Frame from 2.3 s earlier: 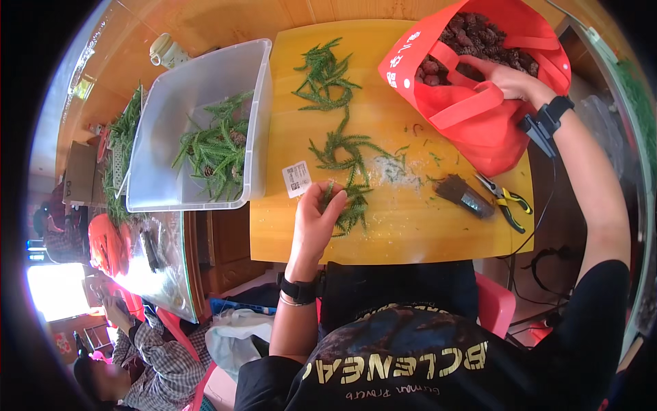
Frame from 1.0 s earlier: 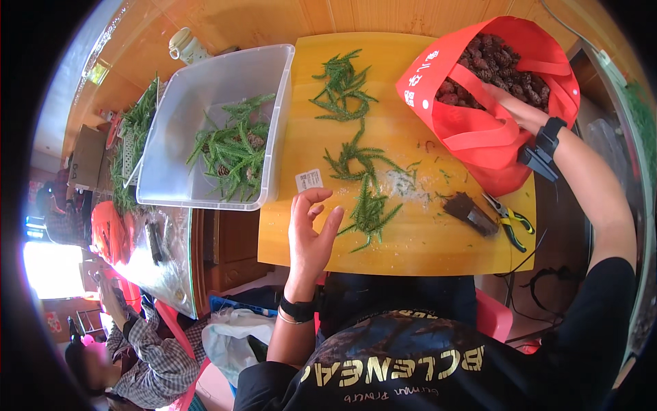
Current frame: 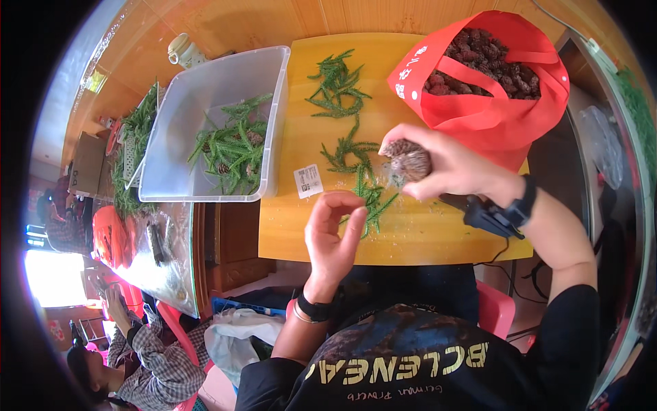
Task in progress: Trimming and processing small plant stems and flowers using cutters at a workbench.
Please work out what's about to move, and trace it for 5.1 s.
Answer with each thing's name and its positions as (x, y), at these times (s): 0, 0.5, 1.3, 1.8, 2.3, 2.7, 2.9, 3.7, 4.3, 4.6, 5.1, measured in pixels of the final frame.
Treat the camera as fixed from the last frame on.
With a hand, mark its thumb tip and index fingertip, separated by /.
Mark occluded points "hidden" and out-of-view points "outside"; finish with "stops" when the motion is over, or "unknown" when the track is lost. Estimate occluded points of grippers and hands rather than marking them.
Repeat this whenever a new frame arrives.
small brown pine cone: hidden hidden hidden (416, 217) (409, 214) (410, 217) (409, 220) (412, 230) (411, 232) (411, 231) (417, 227)
left hand: (362, 212)/(356, 201) (418, 236)/(416, 213) (396, 214)/(407, 191) (416, 222)/(413, 210) (411, 226)/(411, 199) (416, 234)/(406, 203) (420, 238)/(405, 204) (433, 255)/(407, 215) (435, 257)/(403, 217) (434, 254)/(405, 216) (422, 242)/(415, 210)
right hand: (410, 195)/(387, 157) (413, 185)/(398, 142) (439, 196)/(442, 190) (436, 187)/(436, 184) (467, 184)/(469, 176) (465, 221)/(474, 213) (450, 228)/(437, 222) (436, 235)/(436, 227) (438, 235)/(439, 229) (435, 240)/(437, 229) (440, 234)/(437, 221)

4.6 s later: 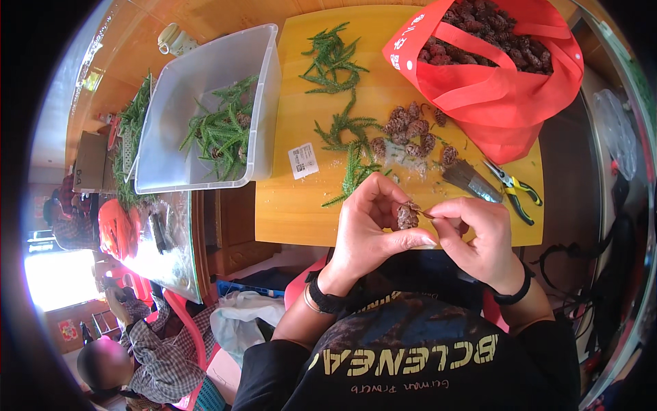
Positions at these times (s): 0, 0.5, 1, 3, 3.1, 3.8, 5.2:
small brown pine cone: (408, 216) (414, 211) (413, 213) (410, 220) (415, 222) stops
thin brown wire: (422, 213) (430, 214) (428, 213) (433, 219) (438, 221) (420, 207) (425, 219)
left hand: (432, 242)/(402, 199) (419, 228)/(413, 191) (401, 216)/(414, 193) (401, 215)/(407, 207) (403, 216)/(410, 208) (410, 219)/(417, 213) (411, 229)/(416, 218)
right hand: (435, 225)/(437, 214) (441, 219)/(438, 204) (437, 215)/(439, 203) (456, 194)/(441, 168) (456, 185)/(440, 167) (425, 192)/(425, 196) (428, 236)/(430, 218)

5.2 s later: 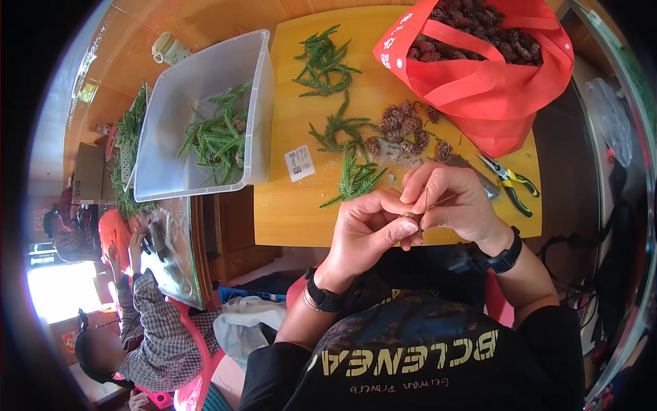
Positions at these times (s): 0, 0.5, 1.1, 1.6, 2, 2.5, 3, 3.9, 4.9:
small brown pine cone: (413, 221) (414, 221) (413, 213) (418, 208) (403, 200) (401, 201) (410, 203) (413, 209) (411, 196)
thin brown wire: (421, 213) (424, 203) (414, 198) (417, 191) (417, 192) (416, 187) (423, 190) (411, 189) (417, 177)
yellow and black pliers: (506, 179) (506, 179) (506, 179) (506, 179) (506, 179) (513, 185) (496, 222) (469, 219) (470, 216)
left hand: (407, 224)/(412, 212) (409, 227)/(412, 214) (409, 219)/(408, 213) (413, 213)/(410, 208) (395, 202)/(394, 194) (385, 197)/(388, 189) (392, 201)/(394, 191) (399, 207)/(398, 196) (398, 192)/(404, 180)
right hand: (425, 229)/(426, 212) (426, 225)/(432, 215) (419, 219)/(431, 213) (428, 212)/(433, 203) (487, 184)/(494, 160) (520, 194)/(527, 181) (496, 234)/(500, 222) (472, 236)/(482, 224) (465, 226)/(483, 226)

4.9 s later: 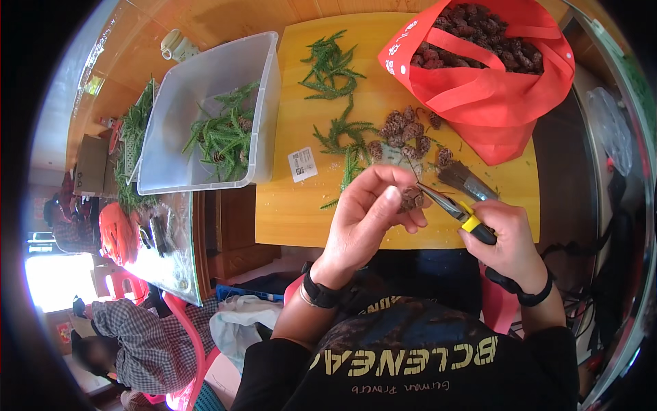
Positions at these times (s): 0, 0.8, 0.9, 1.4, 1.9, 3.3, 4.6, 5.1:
small brown pine cone: (411, 198) (416, 186) (415, 185) (403, 185) (404, 190) (414, 210) (415, 211) (450, 194)
thin brown wire: (417, 180) (418, 173) (417, 172) (414, 180) (414, 192) (420, 190) (420, 191) (438, 183)
yellow and black pliers: (467, 218) (465, 218) (463, 219) (505, 213) (511, 194) (502, 190) stops
left hand: (398, 194)/(404, 182) (408, 199)/(416, 196) (407, 197)/(416, 196) (406, 199)/(391, 177) (403, 201)/(401, 181) (424, 218)/(416, 199) (423, 222)/(410, 202) (367, 192)/(360, 170)
right hand: (463, 230)/(481, 230) (459, 234)/(480, 234) (461, 236)/(478, 235) (508, 237)/(500, 225) (514, 213)/(525, 208) (437, 203)/(431, 190) (441, 192)/(440, 192) (460, 182)/(457, 179)

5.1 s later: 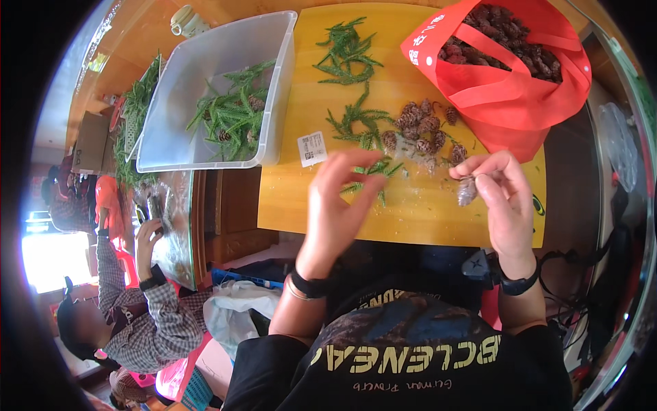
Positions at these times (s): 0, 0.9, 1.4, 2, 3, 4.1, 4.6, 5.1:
small green pine wreath: (374, 175) (388, 179) (395, 202) (398, 191) (409, 190) (417, 195) (414, 201) (416, 206)
small brown pine cone: (467, 191) (440, 220) (423, 234) (451, 212) (443, 212) (443, 203) (440, 203) (439, 210)
thin brown wire: (456, 179) (439, 204) hidden hidden (435, 200) hidden hidden hidden
left hand: (381, 183)/(374, 160) (377, 180)/(368, 137) (393, 204)/(396, 166) (397, 196)/(387, 173) (408, 204)/(403, 189) (422, 209)/(418, 200) (424, 210)/(420, 199) (431, 232)/(421, 203)
right hand: (478, 180)/(475, 177) (452, 208)/(453, 208) (431, 225)/(430, 218) (458, 214)/(460, 209) (448, 218)/(453, 208) (440, 213)/(448, 172) (435, 211)/(444, 180) (434, 217)/(452, 186)

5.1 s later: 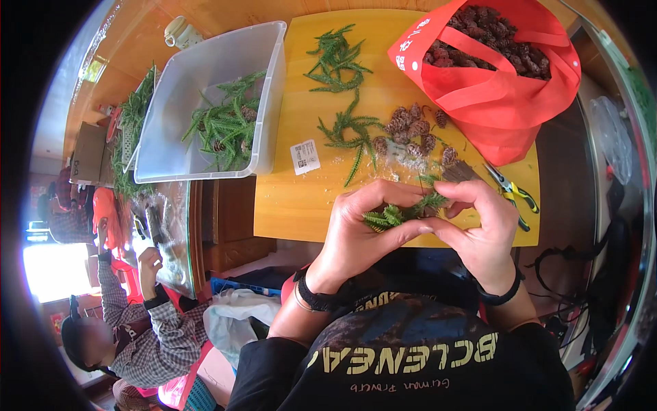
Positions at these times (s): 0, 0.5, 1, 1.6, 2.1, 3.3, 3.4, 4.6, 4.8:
small green pine wreath: (408, 209) (423, 219) (423, 216) (424, 221) (421, 227) (409, 209) (409, 209) (411, 199) (416, 202)
left hand: (424, 233)/(412, 206) (425, 243)/(417, 219) (420, 240)/(420, 219) (423, 234)/(425, 218) (432, 235)/(427, 215) (417, 217)/(416, 208) (417, 217)/(416, 207) (414, 206)/(414, 195) (413, 211)/(413, 196)
right hand: (426, 219)/(442, 188) (431, 232)/(445, 197) (462, 218)/(455, 204) (442, 230)/(461, 217) (438, 225)/(458, 215) (433, 208)/(445, 204) (434, 207)/(446, 203) (439, 203)/(435, 191) (473, 211)/(478, 168)

